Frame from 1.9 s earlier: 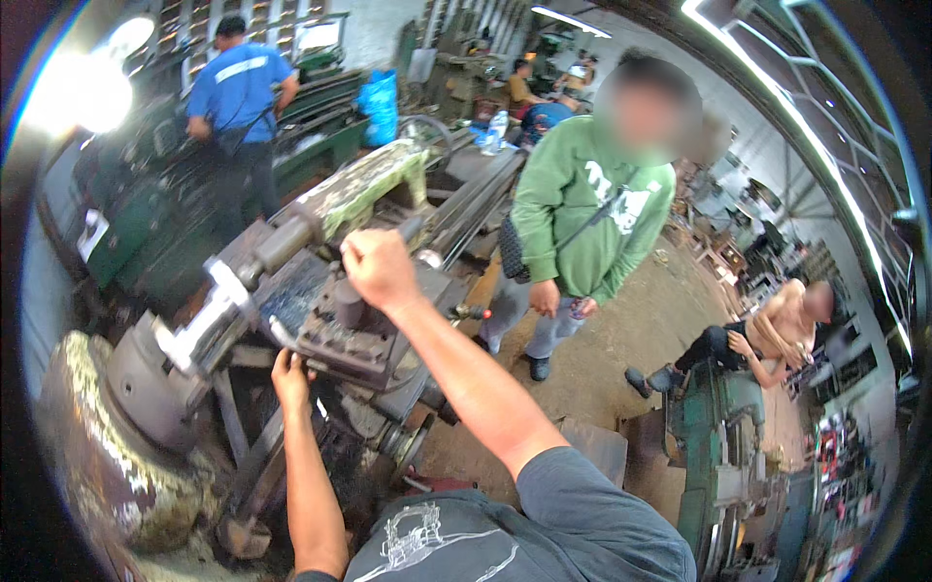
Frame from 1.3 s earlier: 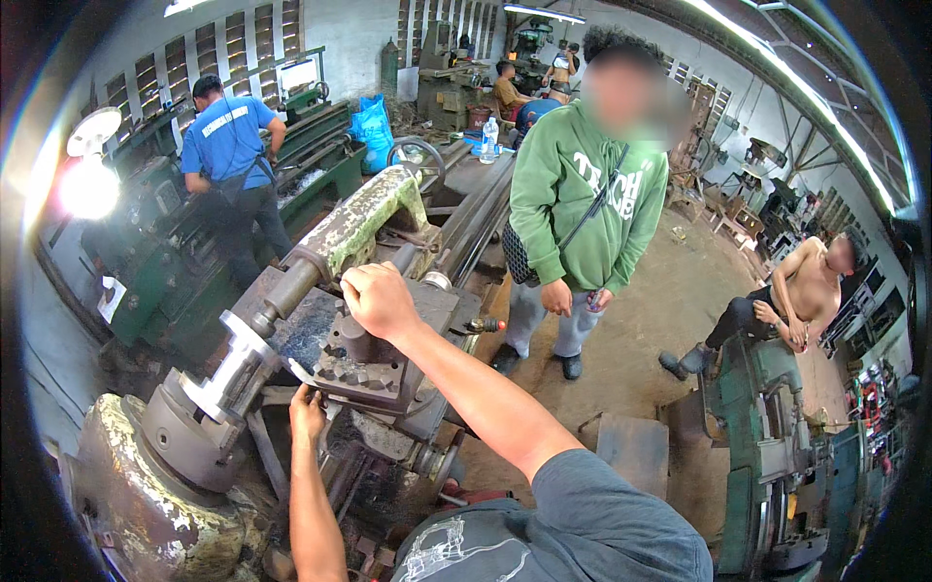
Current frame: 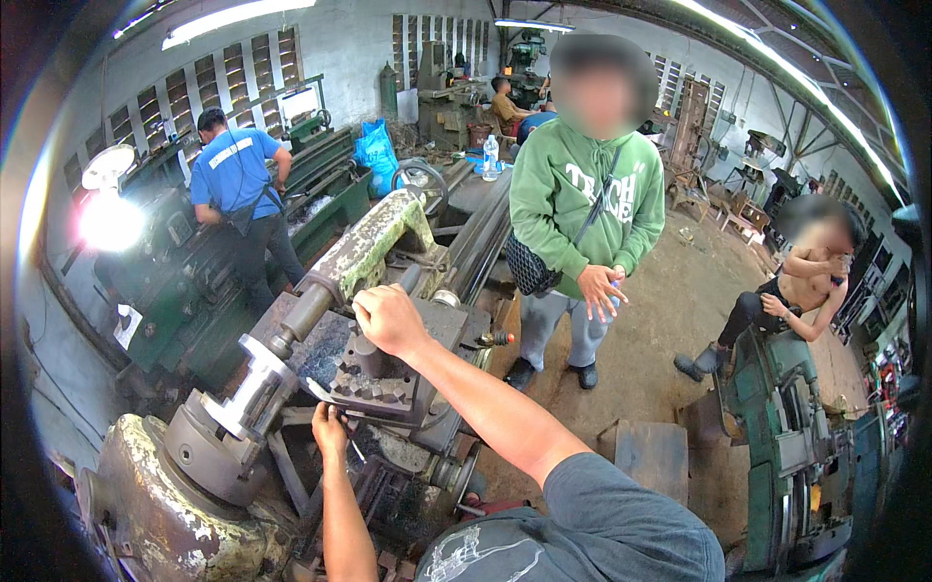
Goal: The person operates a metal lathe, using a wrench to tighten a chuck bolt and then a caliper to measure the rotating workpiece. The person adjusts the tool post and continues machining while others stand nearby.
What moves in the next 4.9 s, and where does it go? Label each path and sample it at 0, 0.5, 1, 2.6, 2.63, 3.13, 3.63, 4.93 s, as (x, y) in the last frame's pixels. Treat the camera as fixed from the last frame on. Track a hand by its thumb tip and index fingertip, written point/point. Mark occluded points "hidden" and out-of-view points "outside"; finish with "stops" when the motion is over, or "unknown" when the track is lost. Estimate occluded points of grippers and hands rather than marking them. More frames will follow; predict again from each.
small metal wrench: (352, 441) (352, 448) (354, 444) (361, 445) (362, 444) (321, 432) stops
left hand: (331, 404)/(337, 403) (338, 405)/(343, 403) (327, 404)/(328, 398) (334, 410)/(336, 404) (331, 409)/(337, 405) (316, 397)/(323, 410) stops

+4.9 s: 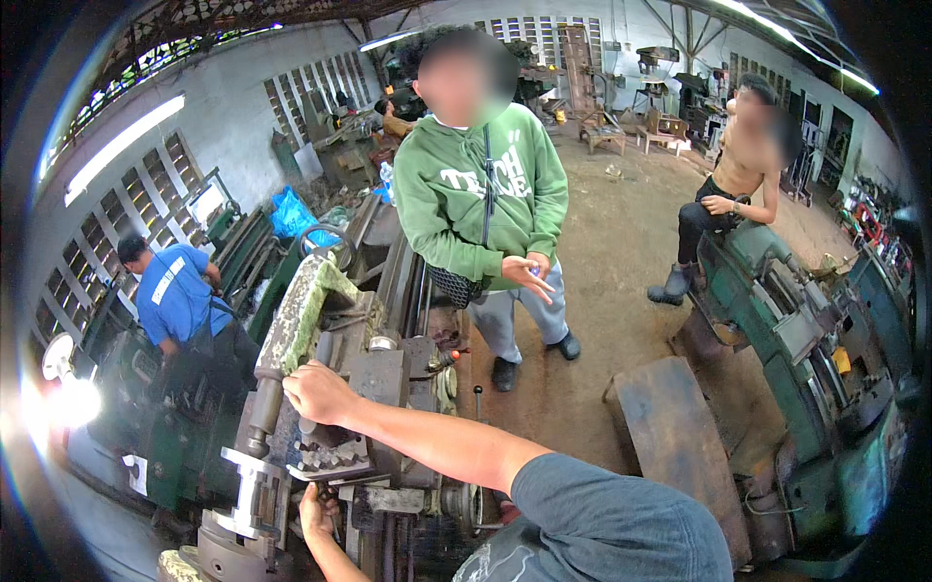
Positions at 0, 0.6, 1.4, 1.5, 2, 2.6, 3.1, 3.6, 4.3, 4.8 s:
small metal wrench: (329, 506) (336, 507) (330, 498) (329, 497) (326, 491) (343, 502) (340, 491) (337, 481) (369, 486) (372, 483)
left hand: (311, 481)/(320, 483) (320, 482)/(325, 478) (326, 479)/(333, 484) (325, 479)/(332, 483) (323, 482)/(325, 481) (329, 478)/(332, 474) (325, 479)/(325, 480) (336, 469)/(332, 464) (337, 471)/(339, 469) (332, 467)/(331, 463)
right hand: (290, 394)/(299, 395) (291, 392)/(300, 393) (292, 391)/(298, 392) (292, 393)/(299, 394) (293, 391)/(301, 391) (296, 387)/(301, 388) (297, 390)/(302, 391) (299, 373)/(301, 372) (299, 369)/(300, 365) (298, 367)/(299, 362)

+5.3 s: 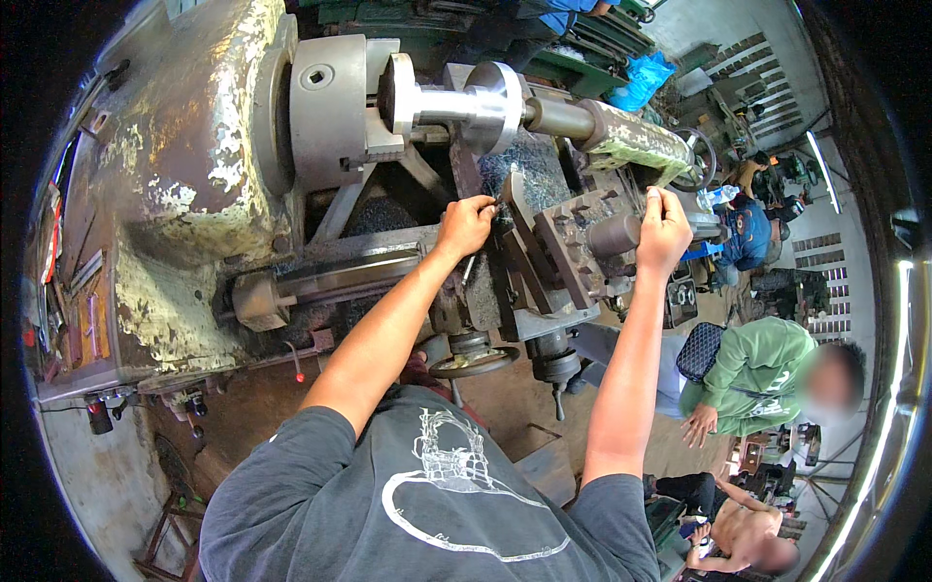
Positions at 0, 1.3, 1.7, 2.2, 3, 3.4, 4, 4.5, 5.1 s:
small metal wrench: (475, 255) (471, 214) (473, 224) (482, 257) (452, 238) (444, 246) (445, 226) (448, 207) (448, 206)
left hand: (492, 207)/(490, 201) (477, 212)/(478, 207) (485, 208)/(482, 202) (492, 209)/(492, 204) (488, 209)/(487, 202) (476, 206)/(478, 200) (476, 196)/(480, 202) (476, 194)/(475, 205) (472, 192)/(467, 204)
right hand: (655, 191)/(653, 188) (651, 190)/(648, 190) (651, 192)/(650, 190) (653, 190)/(652, 189) (653, 190)/(650, 191) (644, 193)/(641, 196) (637, 191)/(635, 194) stops

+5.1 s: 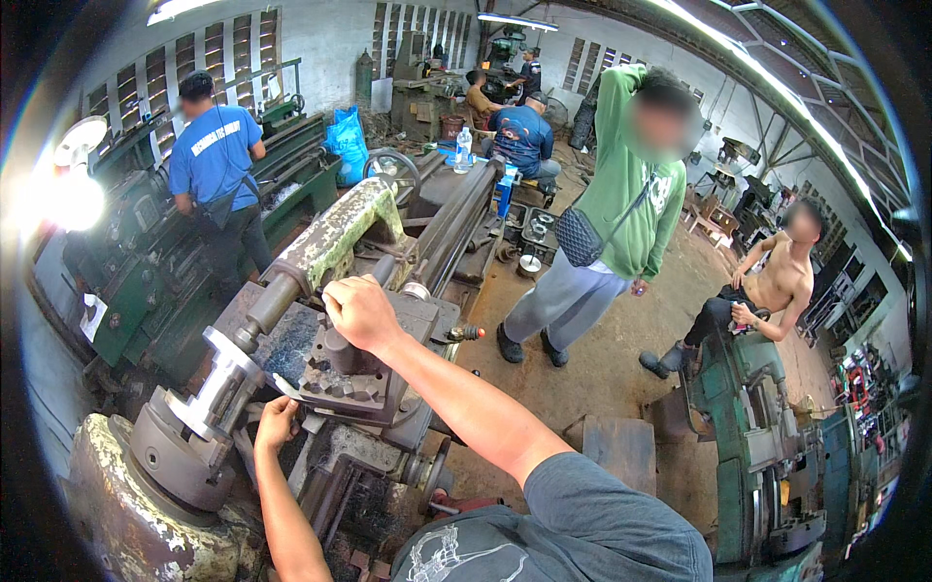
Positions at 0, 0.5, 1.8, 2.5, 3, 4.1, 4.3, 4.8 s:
small metal wrench: (296, 423) hidden (297, 421) (294, 415) (337, 444) (295, 409) (284, 421) (323, 418)
left hand: (295, 400)/(302, 408) (298, 401)/(301, 394) (304, 406)/(311, 409) (301, 404)/(305, 405) (318, 406)/(315, 400) (309, 401)/(308, 395) (306, 402)/(307, 395) (315, 400)/(307, 387)

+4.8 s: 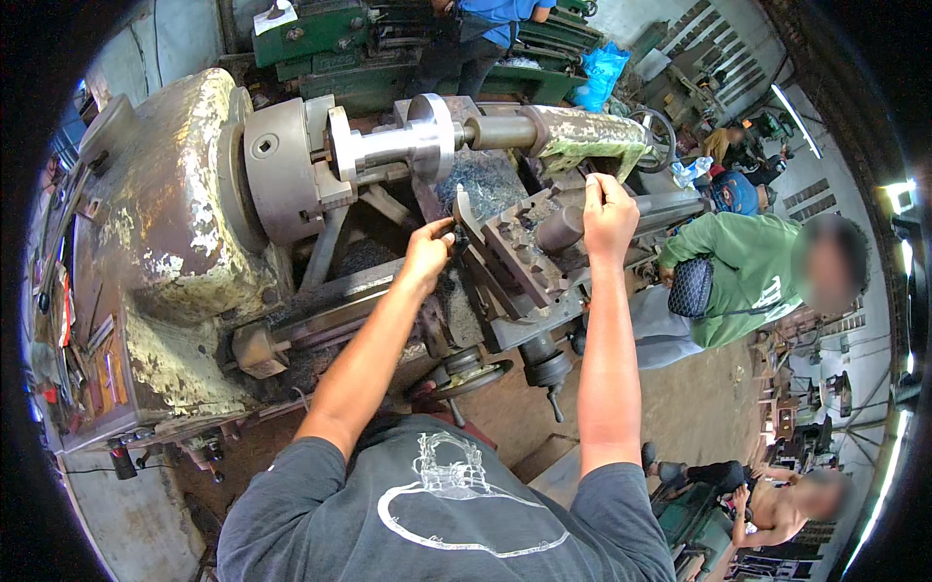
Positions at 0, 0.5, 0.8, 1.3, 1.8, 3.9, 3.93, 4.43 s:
small metal wrench: (443, 255) (451, 267) (430, 246) (418, 259) (422, 259) (408, 235) (409, 234) (453, 269)
left hand: (452, 235)/(454, 219) (453, 249)/(452, 233) (451, 239)/(447, 230) (441, 220)/(441, 222) (453, 227)/(453, 232) stops

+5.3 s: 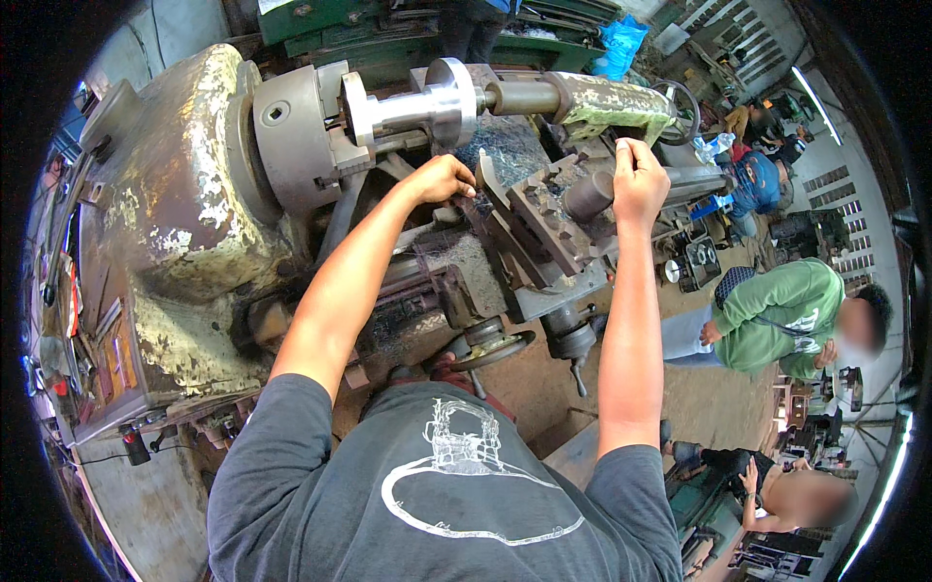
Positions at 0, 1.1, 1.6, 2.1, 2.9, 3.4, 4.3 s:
small metal wrench: (449, 194) (450, 204) (462, 220) (464, 225) (449, 193) (473, 247) (445, 196)

